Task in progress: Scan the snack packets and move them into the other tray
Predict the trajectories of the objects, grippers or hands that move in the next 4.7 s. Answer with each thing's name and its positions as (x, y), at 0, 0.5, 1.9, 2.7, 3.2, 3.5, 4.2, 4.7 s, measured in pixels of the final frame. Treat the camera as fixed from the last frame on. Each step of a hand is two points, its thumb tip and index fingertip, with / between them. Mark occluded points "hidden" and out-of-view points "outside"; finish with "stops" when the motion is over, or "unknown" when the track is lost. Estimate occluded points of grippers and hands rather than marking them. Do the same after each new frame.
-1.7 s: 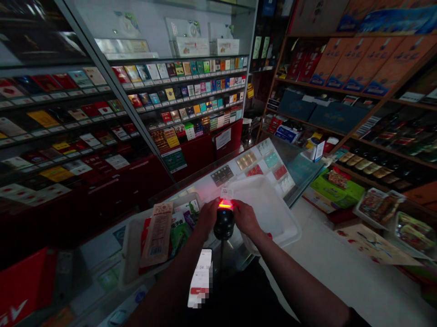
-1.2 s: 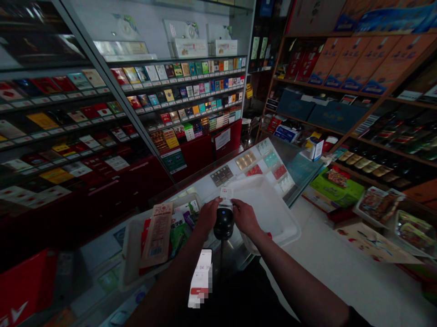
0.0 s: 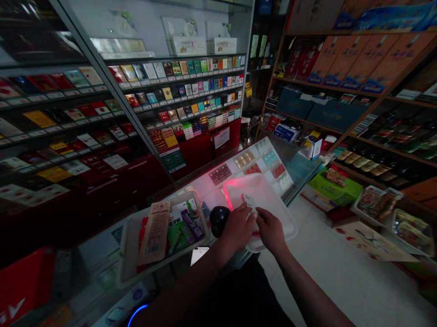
small white box: (249, 203) (270, 218) stops
green and purple gum pack: (188, 229) (188, 229) (175, 239) (181, 236) (182, 233) (192, 227) (216, 204) (220, 200)
left hand: (256, 214)/(259, 213) (279, 235)/(281, 239) (173, 248)/(176, 239) (183, 229)/(182, 228) (176, 234)/(177, 224) (183, 225)/(187, 219) (208, 208)/(207, 201) (213, 201)/(211, 201)
right hand: (258, 215)/(256, 209) (282, 227)/(280, 220) (192, 246)/(190, 245) (190, 247)/(188, 241) (197, 227)/(197, 235) (207, 225)/(208, 221) (228, 208)/(227, 200) (232, 204)/(230, 197)

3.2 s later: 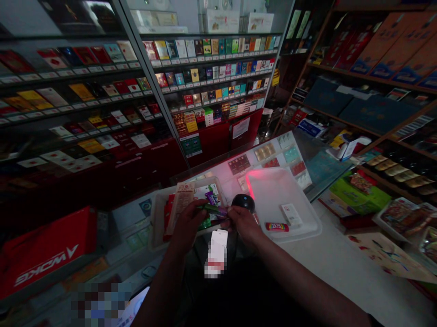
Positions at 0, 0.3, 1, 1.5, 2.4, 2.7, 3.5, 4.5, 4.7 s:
green and purple gum pack: (216, 211) (226, 207) (243, 192) (246, 190) (249, 191) (246, 192) (246, 191) (275, 205) (278, 213)
left hand: (206, 212)/(206, 203) (215, 205)/(217, 200) (238, 192)/(234, 186) (242, 187)/(238, 187) (245, 187)/(245, 185) (243, 188)/(244, 187) (244, 189)/(244, 185) (278, 204)/(279, 202) (282, 216)/(283, 211)
right hand: (226, 209)/(224, 216) (238, 208)/(236, 205) (257, 195)/(255, 188) (260, 192)/(257, 185) (262, 191)/(261, 188) (260, 193)/(259, 190) (260, 193)/(259, 188) (288, 202)/(286, 198) (291, 207)/(290, 204)

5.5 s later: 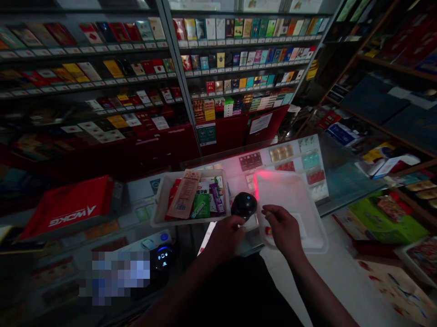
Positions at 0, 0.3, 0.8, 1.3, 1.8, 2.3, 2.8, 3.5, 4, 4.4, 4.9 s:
green and blue gum pack: (199, 209) (199, 209) (199, 209) (202, 209) (209, 204) (231, 189) (247, 184) (246, 188) (246, 188) (248, 190) (262, 190)
left hand: (243, 228)/(246, 226) (205, 232)/(201, 219) (195, 232)/(194, 216) (195, 221)/(194, 211) (201, 213)/(198, 207) (220, 192)/(220, 187) (238, 185)/(241, 179) (241, 184)/(244, 184) (241, 185)/(244, 186) (243, 184)/(246, 186) (262, 193)/(262, 188)
right hand: (267, 212)/(265, 208) (223, 217)/(218, 210) (204, 216)/(201, 201) (207, 207)/(203, 198) (216, 203)/(214, 201) (242, 191)/(239, 190) (259, 188)/(256, 187) (259, 191)/(256, 190) (258, 192)/(256, 191) (260, 191)/(258, 191) (277, 194)/(272, 192)

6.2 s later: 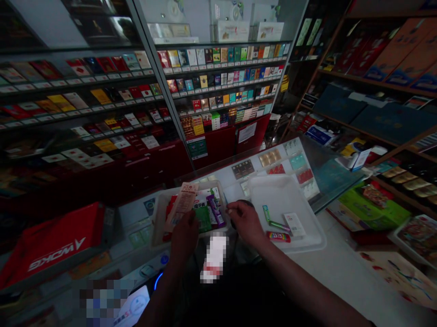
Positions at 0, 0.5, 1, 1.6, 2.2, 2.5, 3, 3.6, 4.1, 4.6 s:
green and white snack packet: (202, 213) (197, 215) (199, 215) (247, 194) (275, 179) (274, 180) (273, 183) (273, 182) (271, 185) (270, 184)
left hand: (196, 219)/(196, 213) (193, 223)/(196, 215) (197, 218)/(196, 213) (232, 193)/(229, 184) (248, 184)/(248, 180) (246, 187)/(249, 183) (244, 189)/(246, 186) stops
right hand: (231, 211)/(227, 209) (210, 220)/(209, 218) unknown

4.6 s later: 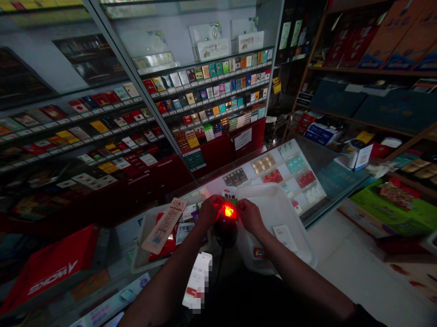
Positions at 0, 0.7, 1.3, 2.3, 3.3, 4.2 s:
green and white snack packet: (230, 205) (235, 204) (239, 210) stops
right hand: (239, 210)/(238, 211) (240, 209)/(242, 209) (247, 211)/(248, 212) (249, 215)/(252, 219) (249, 216)/(250, 219) (249, 216)/(249, 216)

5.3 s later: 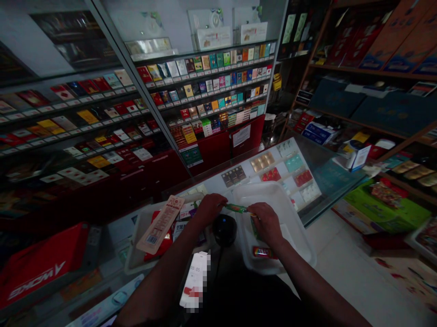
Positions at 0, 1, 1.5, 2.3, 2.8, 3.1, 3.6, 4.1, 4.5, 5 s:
green and white snack packet: (238, 209) (237, 212) (242, 204) (271, 231) (258, 238) stops
purple candy stick pack: (201, 235) (201, 235) (201, 235) (201, 235) (201, 235) (201, 235) (201, 235) (194, 231) (194, 217) (220, 202)
left hand: (222, 206)/(227, 204) (220, 208)/(222, 204) (223, 200)/(223, 194) (265, 246)/(265, 236) (222, 253)/(224, 249) (192, 248)/(191, 242) (196, 250)/(195, 244) (190, 247)/(190, 240) (183, 231)/(182, 227) (202, 211)/(201, 206)
right hand: (253, 215)/(246, 211) (249, 212)/(247, 213) (253, 205)/(251, 208) (281, 216)/(280, 210) (262, 218)/(261, 214) (214, 225)/(209, 224) (186, 217)/(190, 211) (187, 212)/(190, 206) (198, 198)/(204, 199) (234, 195)/(235, 196)

